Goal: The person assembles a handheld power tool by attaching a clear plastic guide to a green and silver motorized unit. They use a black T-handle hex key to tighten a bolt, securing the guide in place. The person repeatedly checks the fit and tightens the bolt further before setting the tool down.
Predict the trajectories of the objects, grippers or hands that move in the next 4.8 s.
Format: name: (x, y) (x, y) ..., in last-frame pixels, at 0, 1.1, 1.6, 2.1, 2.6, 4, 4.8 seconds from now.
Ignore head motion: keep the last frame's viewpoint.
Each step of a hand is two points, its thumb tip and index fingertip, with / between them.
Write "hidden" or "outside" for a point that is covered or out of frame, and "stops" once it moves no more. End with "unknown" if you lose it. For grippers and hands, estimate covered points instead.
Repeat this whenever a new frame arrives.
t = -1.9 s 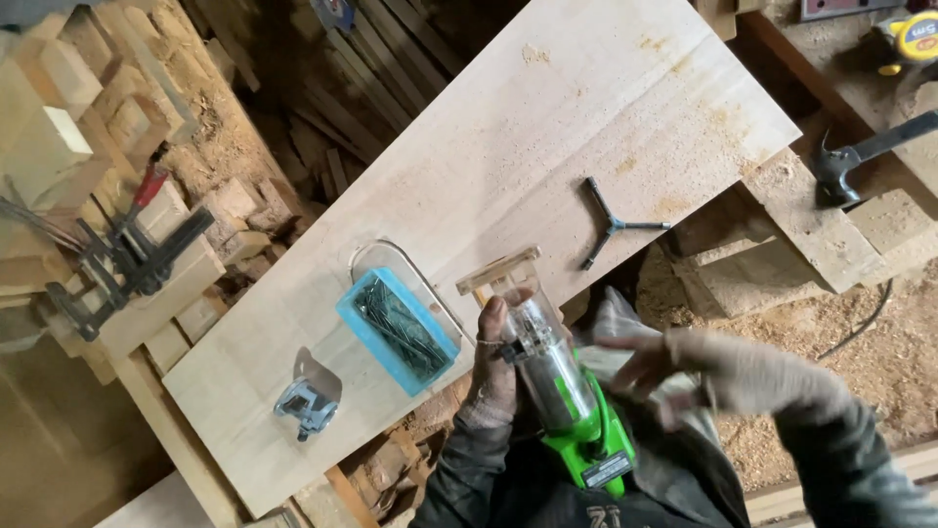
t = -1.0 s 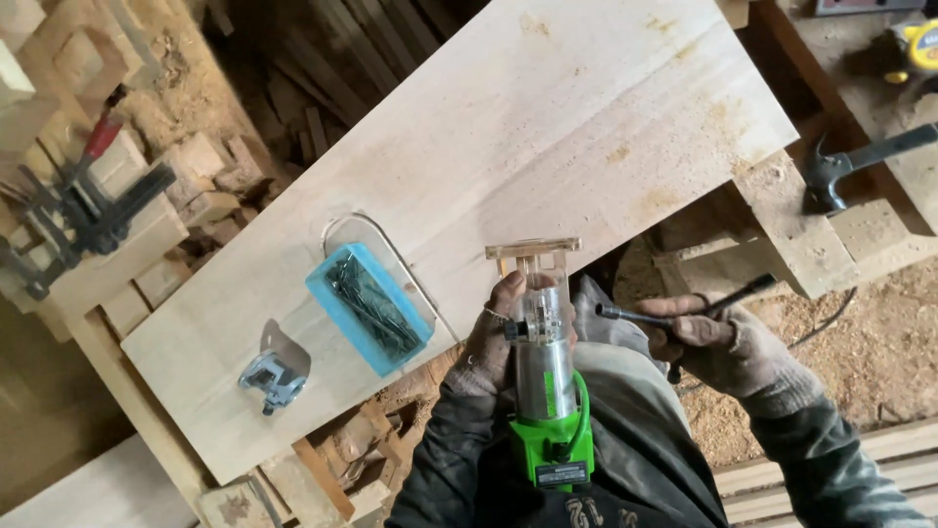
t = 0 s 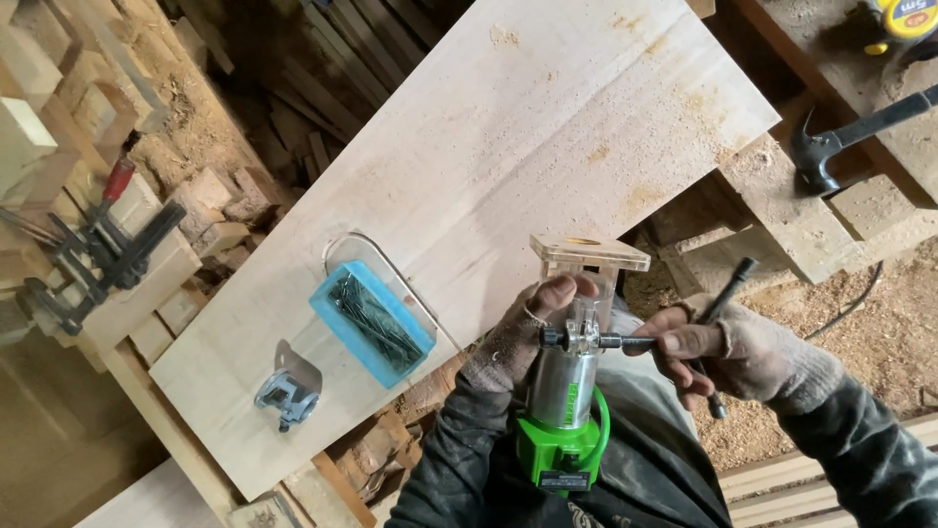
green and silver trim router with clear base: (564, 381) (561, 369) (578, 382) (581, 393) (597, 399) (528, 394) (541, 405)
black Y-shaped socket wrench: (686, 342) (734, 355) (715, 354) (747, 363) (764, 383) (614, 227) (614, 227)
left hand: (568, 286)/(597, 295) (552, 266)/(589, 277) (575, 281)/(609, 294) (577, 293)/(612, 297) (579, 361)/(614, 297) (457, 306)/(508, 305) (484, 318)/(527, 297)
right hand: (671, 349)/(635, 348) (701, 386)/(721, 349) (687, 353)/(658, 346) (707, 360)/(666, 354) (700, 391)/(669, 363) (555, 508)/(561, 388) (554, 519)/(570, 403)

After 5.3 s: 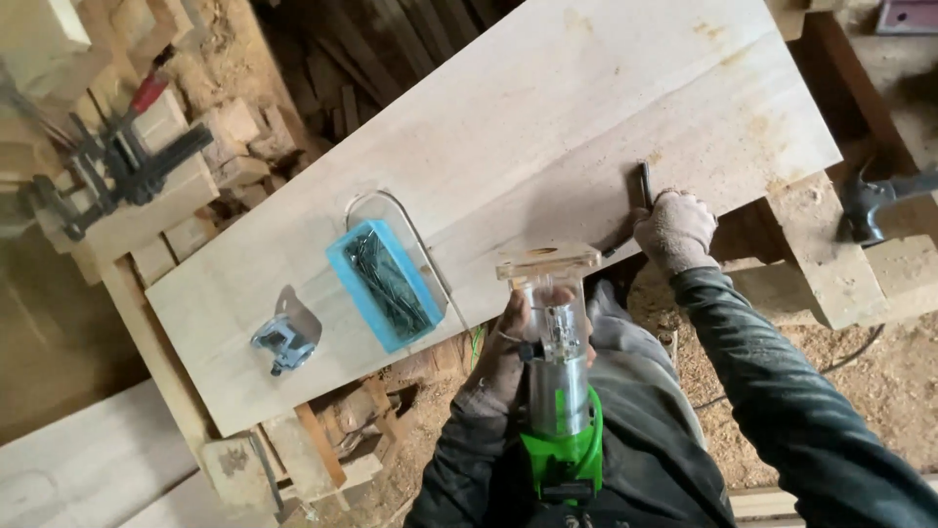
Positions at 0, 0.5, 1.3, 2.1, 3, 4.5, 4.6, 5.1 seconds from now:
green and silver trim router with clear base: (558, 390) (581, 368) (602, 357) (632, 370) (617, 396) (547, 356) (552, 352) (598, 350)
black Y-shaped socket wrench: (648, 217) (720, 312) (800, 381) (807, 387) (783, 392) (657, 205) (656, 206) (680, 215)
left hand: (523, 297)/(578, 299) (573, 262)/(601, 286) (606, 246)/(635, 287) (658, 262)/(676, 285) (655, 298)/(677, 321) (491, 270)/(558, 305) (484, 268)/(541, 287) (511, 264)/(563, 243)
right hand: (635, 212)/(666, 208) (712, 292)/(699, 296) (773, 387)/(754, 356) (766, 384)/(742, 358) (762, 389)/(720, 379) (662, 234)/(654, 175) (655, 255)/(643, 201) (603, 435)/(643, 324)

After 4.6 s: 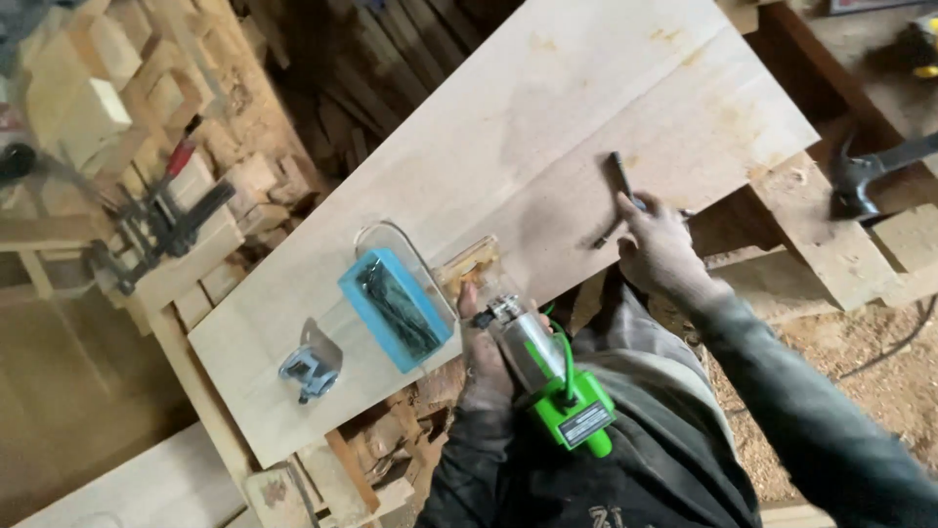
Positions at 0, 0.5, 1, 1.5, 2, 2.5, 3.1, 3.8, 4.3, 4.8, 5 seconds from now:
green and silver trim router with clear base: (535, 355) (560, 345) (553, 362) (525, 357) (537, 374) (545, 363) (579, 378) (599, 393) (623, 394) (631, 403) (634, 406)
black Y-shaped socket wrench: (627, 208) (635, 213) (635, 213) (635, 213) (630, 205) (666, 234) (737, 304) (777, 348) (772, 349) (793, 368) (814, 385)
left hand: (464, 281)/(520, 295) (468, 273)/(519, 251) (470, 284)/(536, 265) (457, 276)/(532, 284) (473, 324)/(548, 303) (494, 286)/(572, 306) (554, 281)/(621, 319) (585, 300)/(629, 307) (624, 302)/(658, 309) (638, 312)/(672, 322) (642, 315)/(680, 326)
right hand: (633, 255)/(618, 204) (573, 426)/(606, 318) (563, 454)/(605, 344) (535, 447)/(567, 347) (634, 228)/(646, 216) (658, 229)/(655, 227) (725, 317)/(769, 238) (729, 353)/(694, 350) (736, 345)/(699, 359) (743, 368)/(714, 399) (758, 393)/(724, 425)

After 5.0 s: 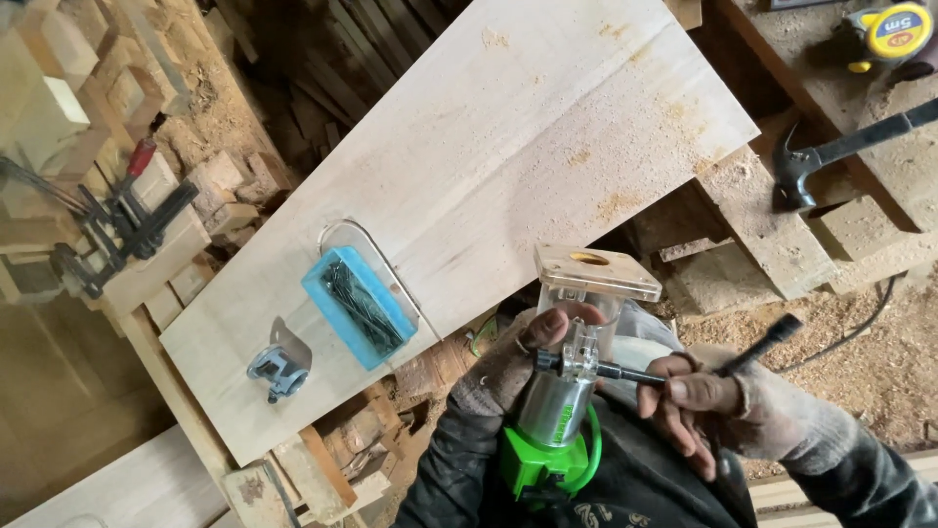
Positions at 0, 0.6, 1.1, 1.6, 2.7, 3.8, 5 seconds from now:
green and silver trim router with clear base: (557, 405) (563, 408) (552, 404) (552, 405) (502, 372) (457, 366) (494, 350)
black Y-shaped socket wrench: (701, 384) (700, 390) (708, 385) (690, 379) (615, 213) (588, 213) (588, 213)
left hand: (562, 317)/(605, 325) (570, 318)/(613, 323) (548, 313)/(592, 315) (549, 314)/(593, 317) (448, 288)/(519, 308) (403, 323)/(448, 340) (446, 314)/(496, 306)
right hand: (675, 388)/(648, 419) (664, 402)/(635, 380) (673, 381)/(656, 347) (662, 383)/(629, 396) (617, 252)/(607, 185) (477, 454)/(499, 342) (532, 417)/(555, 363)

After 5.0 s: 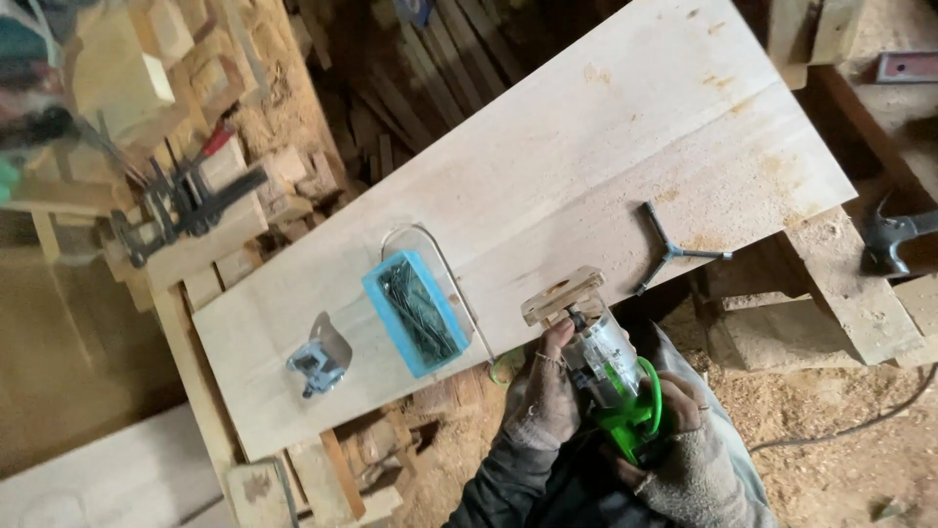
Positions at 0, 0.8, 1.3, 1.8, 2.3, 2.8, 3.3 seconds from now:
green and silver trim router with clear base: (605, 367) outside outside outside outside (488, 496) hidden
blue plastic box of nails: (415, 312) (415, 312) (415, 312) (415, 312) (415, 312) (415, 312) (403, 289)
left hand: (564, 323)/(611, 323) (518, 499)/(529, 465) outside/(502, 526) outside outside (462, 462)/(447, 468) (416, 343)/(414, 332)
right hand: (636, 441)/(670, 388) outside outside outside outside (490, 492)/(479, 490) unknown

